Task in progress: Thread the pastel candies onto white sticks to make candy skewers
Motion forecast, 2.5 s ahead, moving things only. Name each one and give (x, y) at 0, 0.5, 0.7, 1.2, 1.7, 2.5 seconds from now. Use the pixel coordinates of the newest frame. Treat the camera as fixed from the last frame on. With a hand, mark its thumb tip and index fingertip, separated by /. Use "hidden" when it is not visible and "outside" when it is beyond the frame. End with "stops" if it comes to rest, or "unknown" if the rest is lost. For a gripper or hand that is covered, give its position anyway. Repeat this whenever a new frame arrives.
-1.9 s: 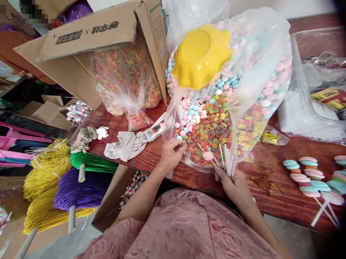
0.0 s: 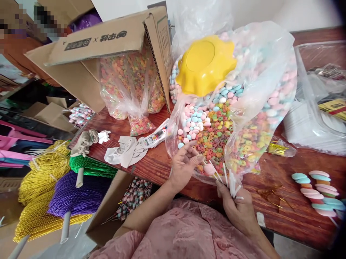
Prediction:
bunch of white sticks: (230, 182) (231, 181) (242, 175) (245, 178) (241, 177) (230, 182)
pink pastel candy: (209, 168) (210, 168) (221, 163) (223, 167) (219, 166) (214, 170)
green ring candy: (204, 161) (215, 158) (219, 157) (219, 160) (215, 160) (210, 163)
blue pastel candy: (181, 145) (181, 145) (181, 145) (188, 145) (194, 146) (214, 152)
left hand: (203, 157)/(200, 147) (206, 157)/(204, 158) (185, 146)/(185, 144) (200, 153)/(201, 153) (193, 146)/(193, 148) (207, 155)/(202, 147)
right hand: (218, 184)/(218, 194) (217, 179)/(218, 189) (225, 175)/(227, 189) (228, 180)/(230, 193) (226, 179)/(228, 192) (224, 184)/(218, 188)

